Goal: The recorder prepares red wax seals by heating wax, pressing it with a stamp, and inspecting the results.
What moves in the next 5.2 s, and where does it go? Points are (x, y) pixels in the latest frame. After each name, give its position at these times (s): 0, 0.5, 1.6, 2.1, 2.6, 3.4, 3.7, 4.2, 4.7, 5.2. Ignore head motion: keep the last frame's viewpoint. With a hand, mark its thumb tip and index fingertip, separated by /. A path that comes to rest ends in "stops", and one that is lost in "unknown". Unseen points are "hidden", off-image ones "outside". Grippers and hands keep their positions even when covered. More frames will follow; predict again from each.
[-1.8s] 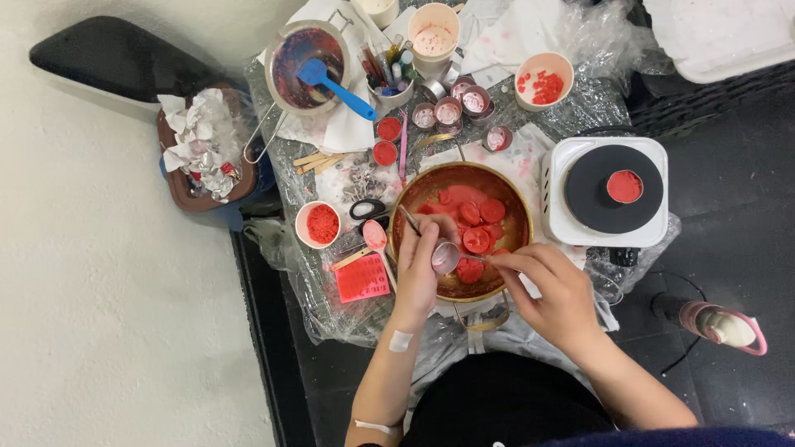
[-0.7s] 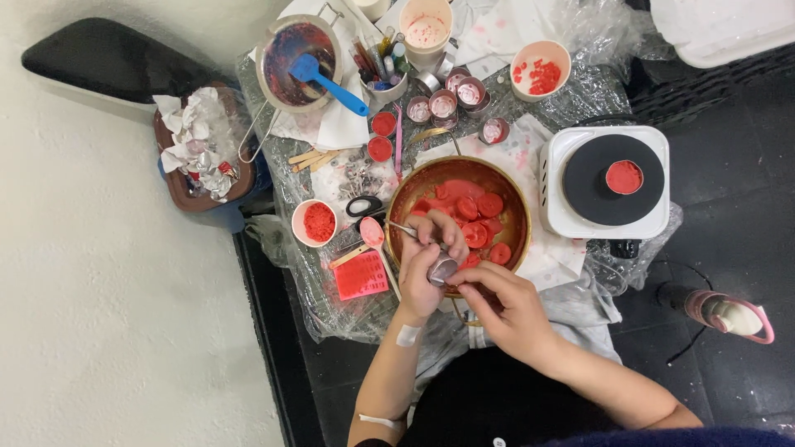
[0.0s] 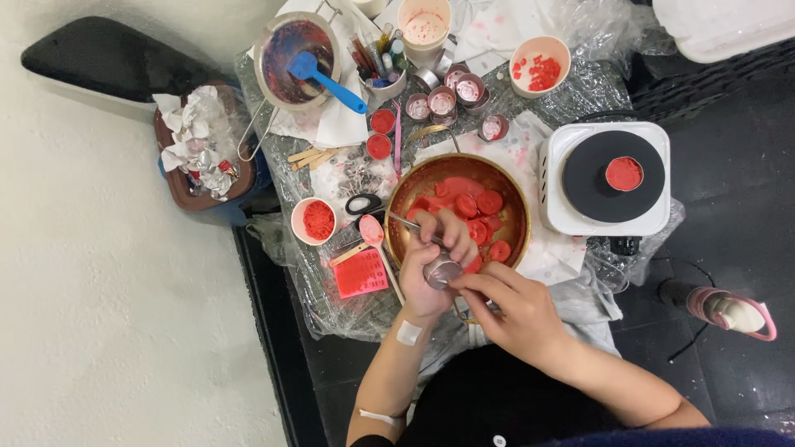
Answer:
small aluminium tealight cup: (441, 272) (435, 270) (429, 264) (413, 243) (405, 206) (416, 143) stops
metal tweezers: (405, 222) (402, 223) (412, 243) (407, 227) (378, 174) (402, 237) (438, 259) (444, 257) (452, 266) (446, 257)
short white candle wick: (442, 282) (449, 280) (461, 263) (475, 248) (468, 246) (505, 225) (518, 228) (520, 242) (522, 256) (500, 272)
left hand: (434, 251)/(427, 240) (428, 250)/(420, 240) (466, 270)/(427, 257) (438, 228)/(412, 240) (392, 175)/(402, 184) (417, 220)/(408, 231) (454, 256)/(439, 261) (452, 251)/(440, 257) (459, 261)/(447, 265) (451, 255)/(443, 256)
right hand: (466, 294)/(458, 283) (478, 297)/(465, 281) (486, 274)/(482, 265) (498, 264)/(492, 249) (490, 262)/(483, 247) (530, 239)/(520, 222) (546, 252)/(533, 234) (548, 270)/(535, 256) (551, 265)/(542, 253) (519, 278)/(515, 265)

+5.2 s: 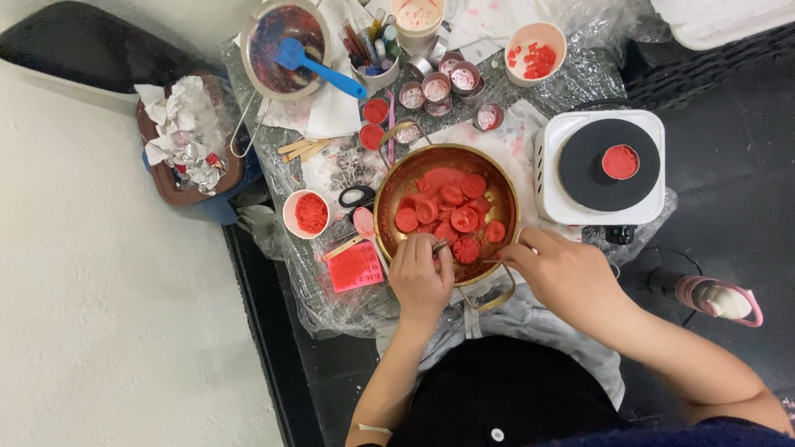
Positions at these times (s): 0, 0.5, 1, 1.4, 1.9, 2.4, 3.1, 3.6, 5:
metal tweezers: (439, 247) (473, 296) (488, 288) (475, 280) (407, 252) (388, 251) (390, 258) (388, 254) (380, 245)
short white candle wick: (492, 261) (490, 250) (486, 260) (485, 264) (516, 224) (508, 228) (470, 235) (392, 188) (387, 200)
left hand: (443, 244)/(436, 246) (479, 266)/(463, 281) (476, 271)/(473, 271) (465, 272)/(464, 267) (418, 249)/(402, 247) (408, 247)/(393, 253) (405, 259)/(388, 257) (394, 241)/(383, 238) (393, 239)/(385, 238)
right hand: (510, 266)/(507, 254) (502, 259)/(502, 247) (502, 273)/(499, 259) (507, 274)/(505, 265) (540, 242)/(536, 230) (527, 244)/(528, 231) (492, 248)/(492, 233) (410, 188)/(407, 180) (411, 196)/(401, 191)

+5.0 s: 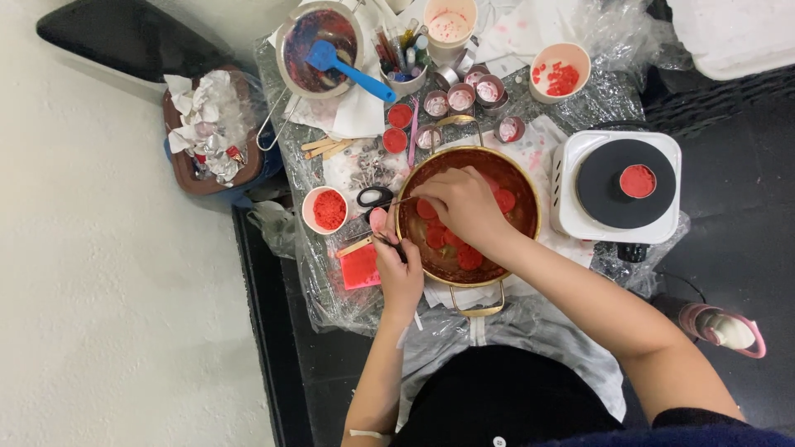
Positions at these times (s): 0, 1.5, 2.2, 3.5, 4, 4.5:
metal tweezers: (393, 245) (415, 263) (434, 250) (377, 237) (383, 249) (383, 249)
short white candle wick: (404, 201) (449, 233) (505, 249) (491, 249) (493, 251) hidden
left hand: (405, 240)/(397, 239) (438, 239)/(417, 251) (442, 245)/(433, 256) (379, 244)/(356, 229) (359, 246)/(352, 228) (360, 235)/(354, 236)
right hand: (428, 199)/(419, 193) (477, 241)/(471, 231) (529, 262)/(524, 246) (513, 265)/(510, 250) (511, 265)/(510, 249) (442, 274)/(432, 254)

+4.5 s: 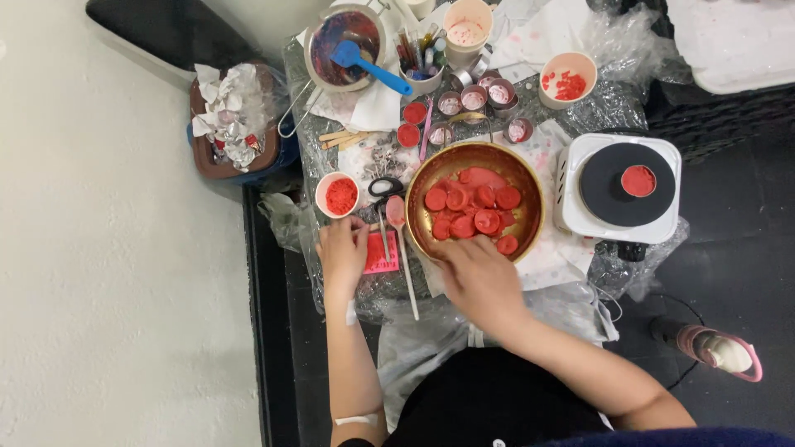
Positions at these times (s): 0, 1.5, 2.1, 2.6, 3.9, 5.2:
wooden craft stick: (373, 227) (420, 234) (399, 220) (403, 240) hidden hidden
left hand: (367, 228)/(361, 229) (390, 229)/(381, 221) (371, 219)/(367, 220) (343, 223)/(338, 227) (449, 233)/(402, 200) (418, 227)/(398, 192)
right hand: (445, 266)/(437, 245) (443, 261)/(434, 243) (405, 289)/(387, 245) (433, 258)/(422, 237) (474, 155)/(479, 152) (434, 194)/(440, 193)

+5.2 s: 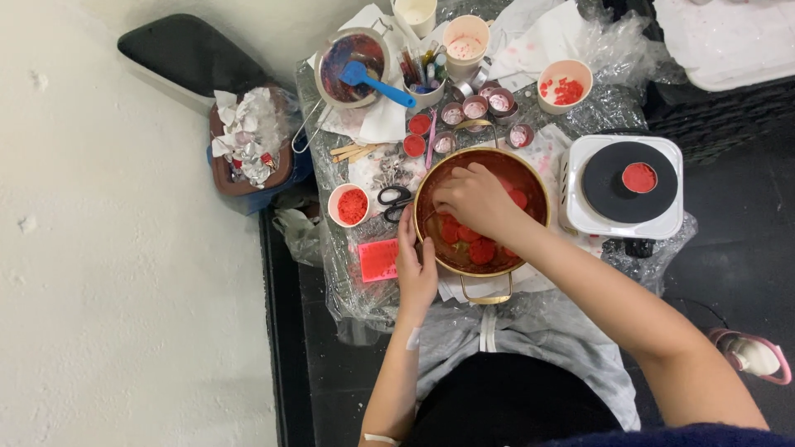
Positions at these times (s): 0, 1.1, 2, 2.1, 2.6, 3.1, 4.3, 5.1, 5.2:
left hand: (426, 240)/(406, 207) (423, 236)/(407, 206) (425, 233)/(413, 205) (423, 234)/(411, 205) (426, 240)/(411, 206) (433, 194)/(420, 168) (419, 200)/(427, 171) stops
right hand: (441, 208)/(446, 208) (449, 235)/(448, 229) (449, 225)/(451, 221) (451, 232)/(451, 227) (457, 236)/(454, 228) (499, 172)/(507, 170) (465, 178)/(468, 175) (456, 183)/(458, 179) (460, 179)/(462, 175)

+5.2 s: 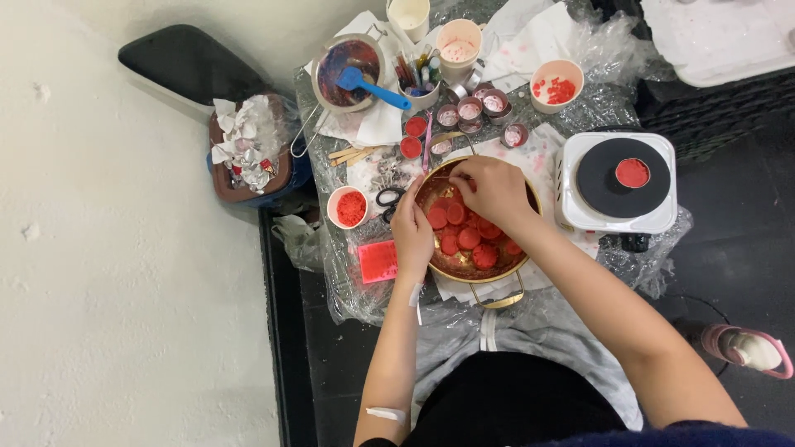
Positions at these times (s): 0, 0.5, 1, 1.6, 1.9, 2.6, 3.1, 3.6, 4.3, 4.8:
left hand: (414, 204)/(420, 175) (416, 204)/(421, 177) (414, 203)/(420, 178) (413, 201)/(420, 177) (403, 201)/(414, 181) (398, 200)/(410, 183) (414, 211)/(408, 186) (418, 200)/(418, 193) (416, 204)/(416, 196) (412, 205)/(413, 199)
right hand: (455, 181)/(457, 177) (452, 185)/(450, 181) (450, 192)/(450, 188) (451, 192)/(451, 189) (443, 196)/(443, 193) (439, 204)/(437, 201) (463, 185)/(463, 181) (480, 171)/(486, 171) (459, 184)/(466, 183) (454, 187)/(460, 185)

